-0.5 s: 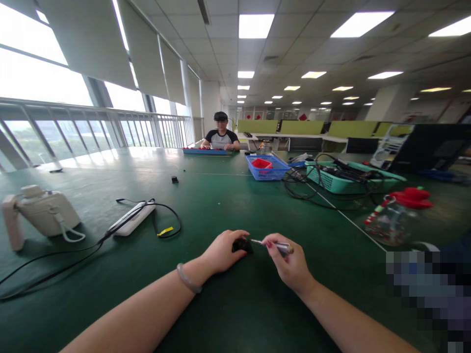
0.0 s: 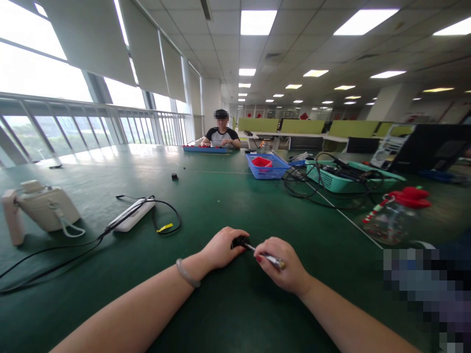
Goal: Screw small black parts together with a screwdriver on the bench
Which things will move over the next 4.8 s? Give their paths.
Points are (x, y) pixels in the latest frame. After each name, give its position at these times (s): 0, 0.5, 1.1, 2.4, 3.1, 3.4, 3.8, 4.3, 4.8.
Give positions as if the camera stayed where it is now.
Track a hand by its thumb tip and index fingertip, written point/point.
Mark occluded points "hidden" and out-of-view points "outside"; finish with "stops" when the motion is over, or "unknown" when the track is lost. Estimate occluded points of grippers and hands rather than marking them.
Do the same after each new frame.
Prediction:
slim clear-handled screwdriver: (266, 257) (267, 259) (262, 267) (260, 268) (262, 263) (264, 256) (276, 242) (268, 245) (271, 250)
right hand: (257, 257)/(256, 259) (261, 257)/(257, 263) (257, 268)/(255, 273) (253, 266)/(255, 271) (255, 262)/(254, 266) (257, 253)/(256, 256) (269, 233)/(268, 247) (260, 237)/(261, 249) (261, 242)/(264, 258)

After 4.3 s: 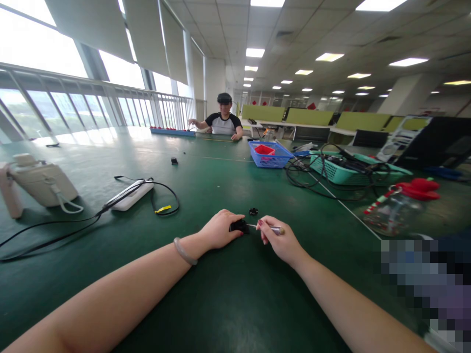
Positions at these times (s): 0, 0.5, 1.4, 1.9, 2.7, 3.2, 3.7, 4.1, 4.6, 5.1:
slim clear-handled screwdriver: (267, 228) (270, 233) (267, 230) (270, 217) (268, 218) (268, 225) stops
black cube-shaped socket housing: (242, 227) (242, 228) (241, 225) (241, 228) (234, 220) hidden hidden hidden hidden hidden
small black insert with metal contacts: (253, 212) (253, 212) (253, 212) (253, 212) (252, 212) (240, 224) (240, 226) (241, 226) (242, 229) (215, 232)
left hand: (242, 233)/(246, 216) (242, 236)/(246, 216) (245, 230)/(248, 216) (234, 219)/(239, 215) (235, 223)/(241, 217) (243, 230)/(246, 219) (243, 229)/(244, 223) (246, 231)/(245, 218) (246, 235)/(248, 225) (218, 237)/(221, 230)
right hand: (259, 221)/(259, 232) (260, 225)/(261, 241) (259, 224)/(258, 235) (266, 217)/(260, 214) (264, 216)/(259, 215) (268, 218)/(259, 225) (272, 215)/(262, 221) (272, 216)/(261, 222) stops

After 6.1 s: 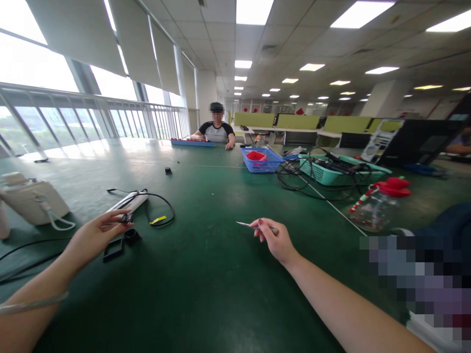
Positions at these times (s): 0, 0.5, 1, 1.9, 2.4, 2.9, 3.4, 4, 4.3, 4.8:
slim clear-handled screwdriver: (258, 227) (257, 227) (257, 228) (259, 214) (257, 212) (257, 214) (248, 219) (169, 351) (242, 237) (239, 244)
small black insert with metal contacts: (125, 218) (115, 218) (116, 220) hidden hidden hidden hidden hidden hidden hidden
left hand: (130, 222)/(128, 213) (115, 225)/(119, 212) (125, 221)/(115, 215) (137, 228)/(136, 223) (141, 226)/(135, 222) (127, 221)/(121, 224) (143, 227)/(133, 228) (143, 227)/(131, 228) stops
right hand: (258, 221)/(250, 228) (257, 222)/(250, 229) (256, 223)/(249, 230) (257, 224)/(253, 210) (254, 226)/(251, 210) (256, 226)/(251, 211) (251, 233)/(241, 218) outside (250, 240)/(241, 234) (246, 242)/(237, 240)

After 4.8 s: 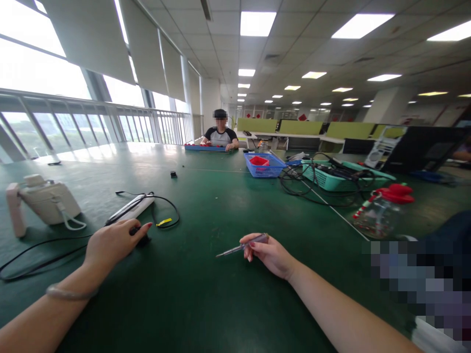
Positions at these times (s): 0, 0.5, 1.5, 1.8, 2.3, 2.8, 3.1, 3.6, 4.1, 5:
left hand: (149, 227)/(139, 232) (151, 228)/(140, 234) (151, 228)/(145, 231) (151, 229)/(145, 230) (151, 230)/(147, 230) (152, 230)/(146, 228) (152, 231)/(147, 228) (153, 231)/(148, 226) (149, 237)/(151, 222) (142, 232)/(145, 223)

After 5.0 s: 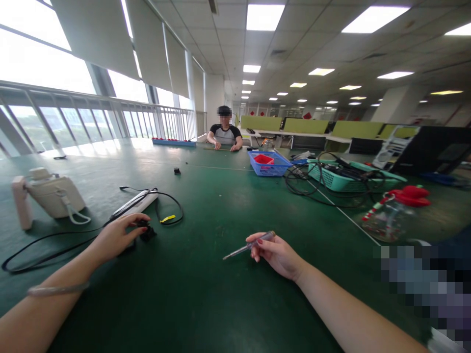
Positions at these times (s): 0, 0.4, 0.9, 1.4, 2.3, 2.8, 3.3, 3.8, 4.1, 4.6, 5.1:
left hand: (146, 228)/(149, 220) (147, 226)/(144, 218) (144, 220)/(141, 215) (145, 221)/(146, 216) (155, 225)/(150, 227) (156, 225)/(150, 228) (155, 224)/(149, 227) (154, 224)/(147, 226) (157, 226)/(151, 226) (152, 223)/(152, 225) (157, 230)/(158, 227)

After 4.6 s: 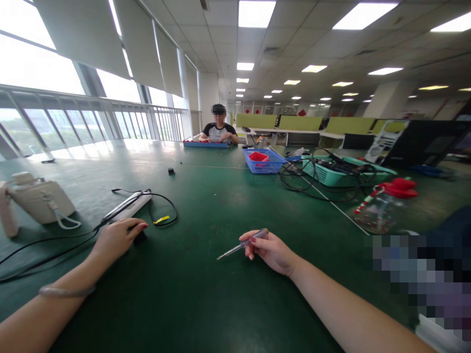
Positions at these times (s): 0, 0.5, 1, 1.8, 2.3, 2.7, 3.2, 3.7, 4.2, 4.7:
left hand: (145, 224)/(145, 226) (150, 231)/(152, 228) (117, 253)/(121, 237) (126, 247)/(121, 234) (148, 240)/(145, 223) (143, 239)/(149, 220) (143, 238)/(148, 219) (145, 240)/(149, 222) (143, 241)/(148, 222) (140, 240)/(145, 222)

